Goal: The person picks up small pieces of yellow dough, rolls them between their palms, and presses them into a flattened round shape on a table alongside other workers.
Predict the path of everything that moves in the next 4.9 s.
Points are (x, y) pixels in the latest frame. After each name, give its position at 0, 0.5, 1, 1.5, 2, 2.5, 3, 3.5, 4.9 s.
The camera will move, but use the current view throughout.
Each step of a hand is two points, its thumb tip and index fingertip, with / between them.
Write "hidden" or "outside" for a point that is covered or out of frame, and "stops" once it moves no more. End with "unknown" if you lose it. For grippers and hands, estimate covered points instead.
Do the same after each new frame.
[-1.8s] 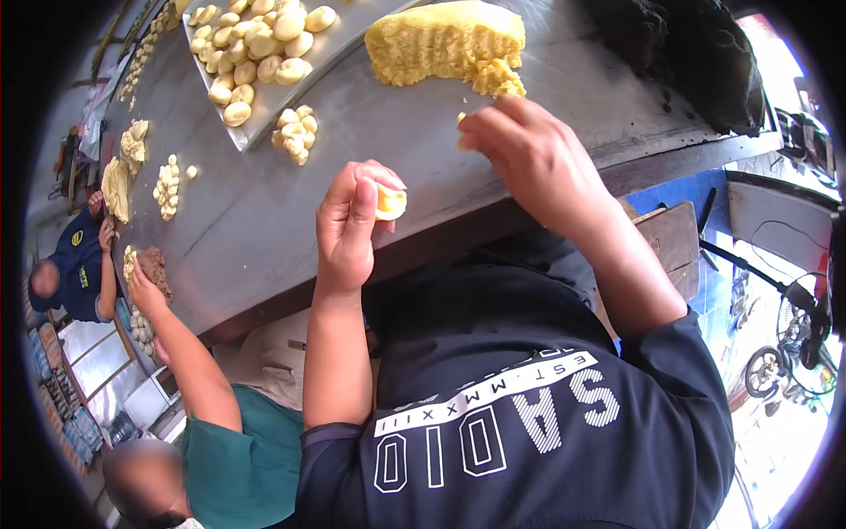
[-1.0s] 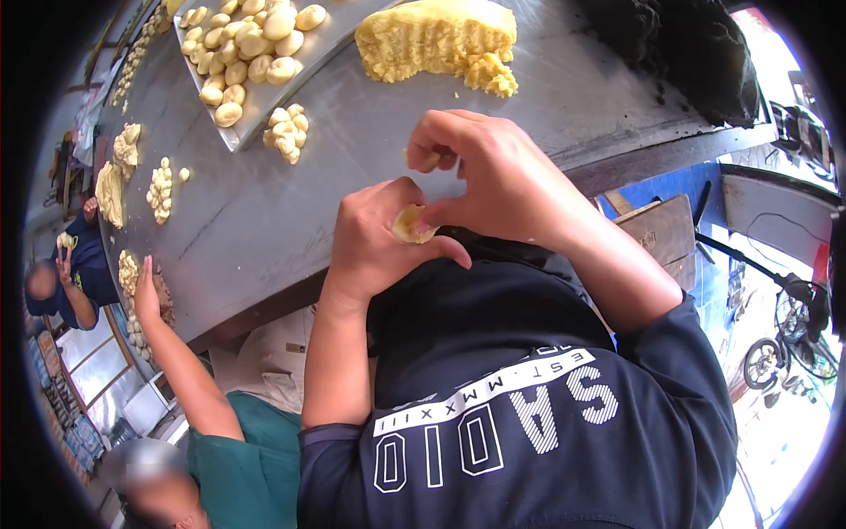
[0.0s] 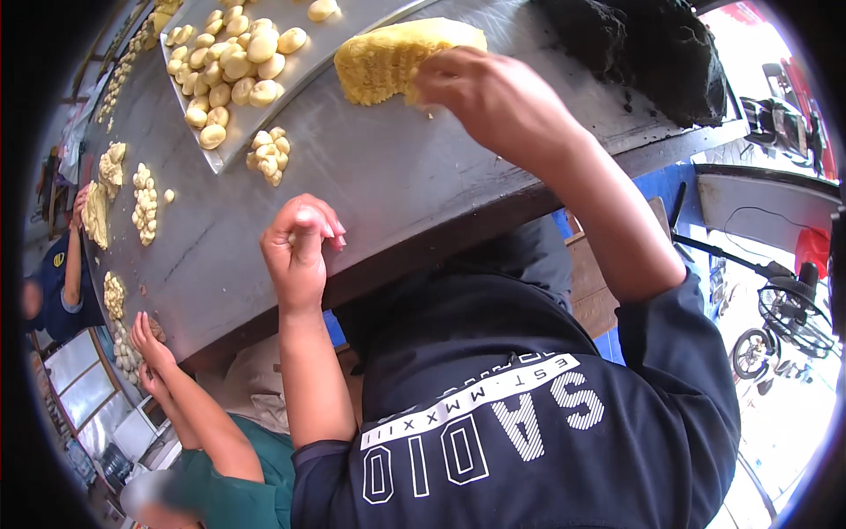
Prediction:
small pale dough piece: (361, 229) (353, 219) (346, 209) (348, 224) (341, 228) (345, 226) hidden hidden hidden
small pale dough piece: hidden hidden hidden hidden hidden hidden hidden (255, 173) (328, 217)
lump of crumbly yellow filling: (458, 91) (456, 89) (433, 150) (457, 147) (449, 107) (432, 108) (455, 124) (455, 135) (445, 118)
left hand: (318, 209)/(325, 236) (352, 212)/(351, 235) (355, 209)/(325, 160) (354, 229)/(340, 185) (339, 231)/(331, 206) (344, 179)/(333, 181) (225, 161)/(231, 150) (253, 173)/(246, 168) (334, 226)/(322, 202)
right hand: (447, 99)/(433, 100) (482, 87)/(461, 77) (456, 170)/(426, 147) (478, 166)/(460, 153) (468, 119)/(451, 108) (459, 123)/(442, 115) (463, 152)/(461, 148) (464, 146)/(462, 125) (465, 160)/(452, 139)

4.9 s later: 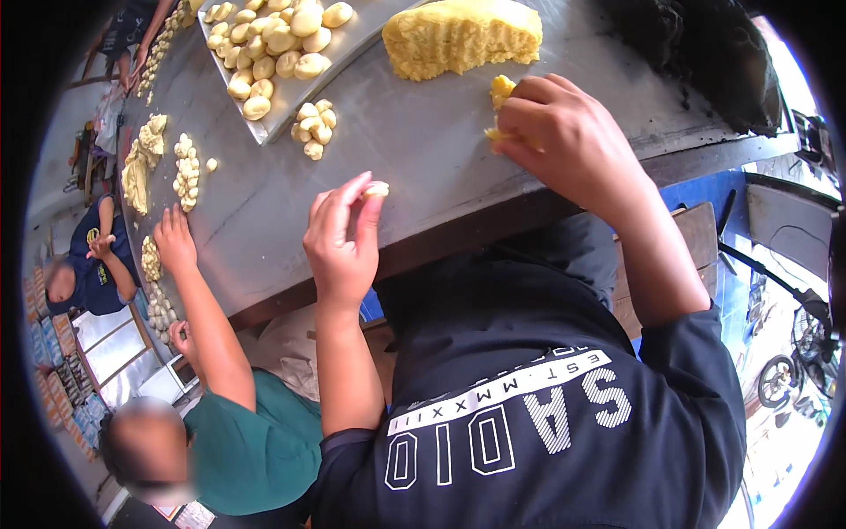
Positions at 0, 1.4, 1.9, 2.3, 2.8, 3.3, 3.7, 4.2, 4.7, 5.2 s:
small pale dough piece: (375, 190) (384, 187) (389, 186) (397, 186) (417, 173) (404, 178) (409, 170) (409, 199) (435, 224) (421, 190)
left hand: (382, 200)/(370, 176) (353, 119)/(352, 120) (365, 177)/(354, 158) (423, 192)/(412, 162) (396, 173)/(397, 145) (388, 177)/(398, 147) (375, 159)/(376, 133) (434, 193)/(420, 169) (485, 234)/(444, 201) (427, 188)/(443, 184)
right hand: (519, 143)/(507, 120) (514, 139)/(510, 111) (485, 189)/(471, 165) (433, 195)/(424, 177) (450, 192)/(441, 178) (461, 204)/(432, 183) (456, 202)/(442, 188) (445, 218)/(434, 204) (446, 199)/(422, 169) (507, 144)/(500, 137)

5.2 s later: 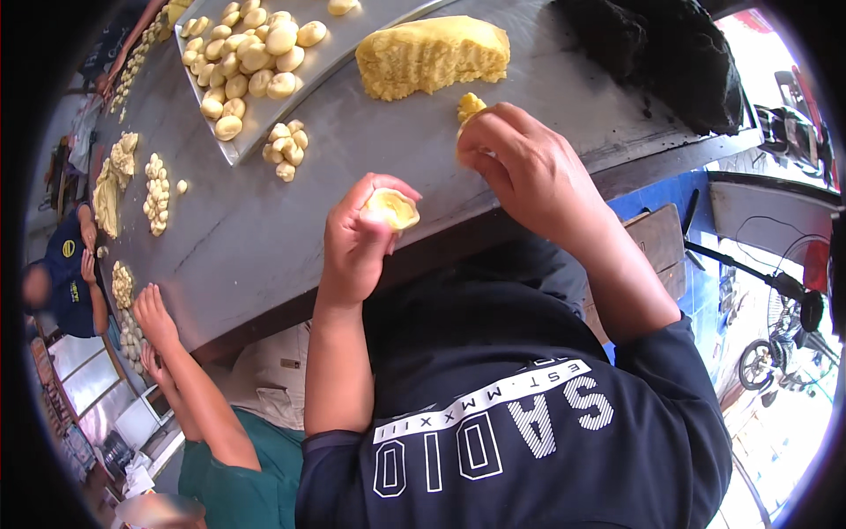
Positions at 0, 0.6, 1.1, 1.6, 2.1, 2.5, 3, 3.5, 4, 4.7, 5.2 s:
small pale dough piece: (391, 209) (397, 206) (407, 240) (392, 216) (327, 209) (388, 152) (376, 210) (380, 203) (373, 219) (367, 221) (367, 230)
lump of crumbly yellow filling: hidden hidden hidden hidden hidden hidden (470, 89) (435, 161) (442, 153) (469, 118) (475, 131)
left hand: (397, 206)/(412, 202) (450, 231)/(412, 203) (459, 267)/(421, 225) (423, 208)/(404, 199) (378, 193)/(350, 200) (414, 130)/(411, 146) (396, 200)/(388, 196) (379, 204)/(369, 150) (378, 208)/(362, 168) (369, 210)/(357, 207) (372, 230)/(366, 215)
right hand: (473, 160)/(467, 154) (454, 155)/(447, 142) (423, 230)/(417, 188) (414, 213)/(422, 174) (494, 145)/(468, 130) (495, 49)/(483, 49) (494, 106)/(465, 92) (460, 189)/(444, 176) (453, 180)/(439, 143) (493, 143)/(469, 132) (488, 164)/(475, 148)

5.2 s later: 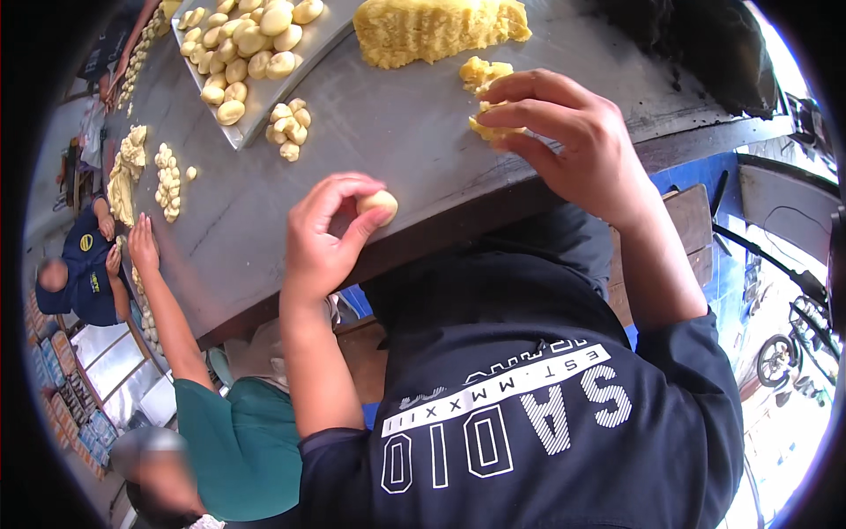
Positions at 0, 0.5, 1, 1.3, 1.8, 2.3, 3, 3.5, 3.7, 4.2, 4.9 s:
small pale dough piece: (290, 151) (288, 165) (346, 181) (355, 192) (355, 192) (355, 192) (363, 184) (371, 177) (372, 182) (382, 177) (381, 178)
lump of crumbly yellow filling: (489, 99) (496, 90) (482, 79) (493, 81) (489, 81) (481, 75) (489, 74) stops
left hand: (382, 206)/(376, 190) (295, 164)/(284, 166) (352, 186)/(346, 174) (371, 188)/(355, 172) (427, 79)/(411, 83) (381, 75)/(392, 71) (329, 182)/(326, 170) (366, 193)/(335, 155) (369, 194)/(337, 156) (378, 193)/(348, 155) (380, 194)/(349, 154)
right hand: (505, 135)/(489, 118) (504, 134)/(504, 110) (494, 122)/(497, 105) (511, 121)/(525, 102) (503, 140)/(502, 116) (494, 123)/(492, 110) (498, 151)/(479, 122) (499, 134)/(490, 106) (500, 133)/(489, 104) (433, 194)/(421, 176) (411, 181)/(404, 163)

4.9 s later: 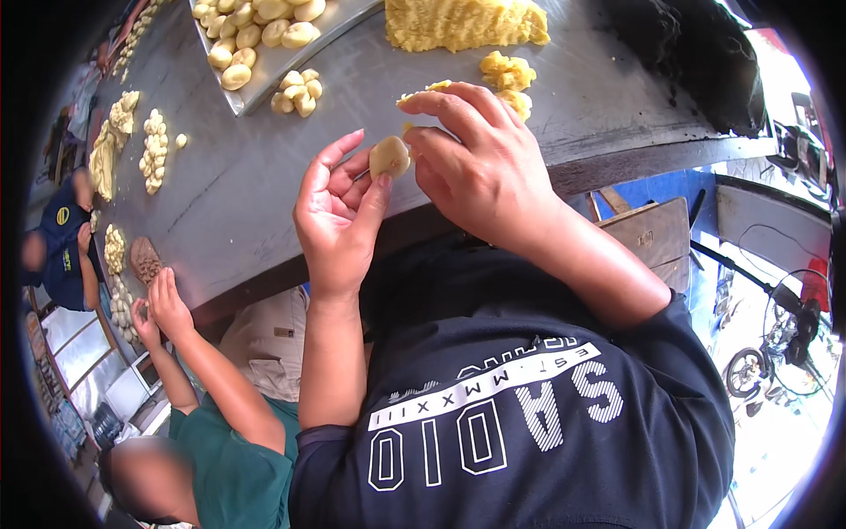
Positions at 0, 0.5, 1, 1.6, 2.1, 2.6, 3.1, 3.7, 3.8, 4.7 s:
small pale dough piece: (389, 157) (389, 156) (391, 157) (379, 157) (356, 167) (359, 171) stops
left hand: (385, 175)/(356, 132) (388, 176)/(359, 132) (388, 175)/(360, 131) (376, 172)/(349, 134) (368, 169)/(351, 137) (356, 162)/(337, 149) (520, 240)/(510, 230) (532, 255)/(533, 228) (528, 263)/(530, 238) (358, 199)/(340, 170)
right hand: (418, 164)/(415, 145) (417, 165)/(421, 151) (417, 170)/(418, 160) (443, 169)/(446, 158) (662, 219)/(669, 201) (496, 130)/(492, 111) (486, 126)/(486, 110) (479, 122)/(476, 104) (479, 123)/(476, 105) (511, 132)/(515, 120)

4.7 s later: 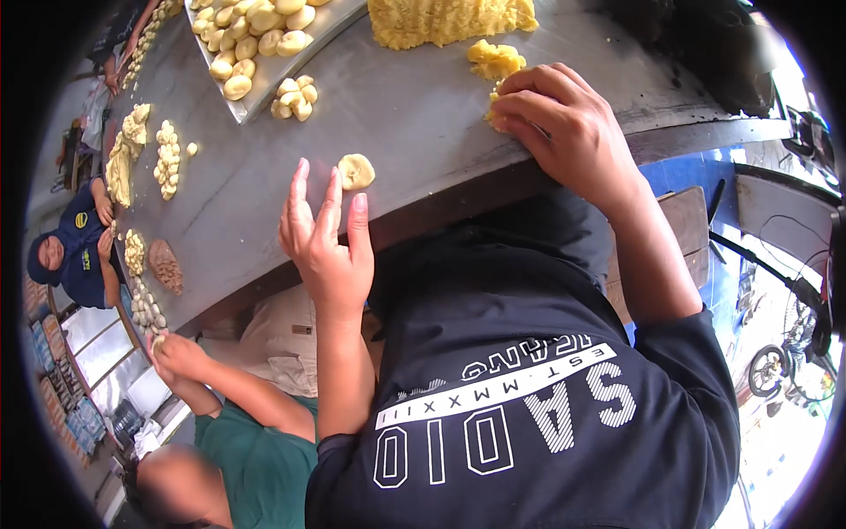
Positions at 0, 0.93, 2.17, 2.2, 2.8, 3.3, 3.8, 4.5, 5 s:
small pale dough piece: (356, 172) (364, 171) (390, 177) (389, 177) (372, 178) (380, 175) (398, 196) (390, 173) (412, 215)
left hand: (357, 197)/(339, 170) (368, 181)/(358, 153) (424, 81)/(408, 101) (414, 88)/(402, 110) (360, 170)/(349, 168) (398, 164)/(386, 140) (455, 222)/(416, 183) (366, 145)/(404, 170) (464, 238)/(430, 202)
right hand: (502, 121)/(505, 109) (505, 119)/(500, 100) (498, 110)/(492, 87) (498, 109)/(490, 87) (493, 154)/(476, 125) (413, 188)/(397, 154) (414, 185)/(389, 141) (468, 117)/(465, 89) (413, 199)/(396, 142)

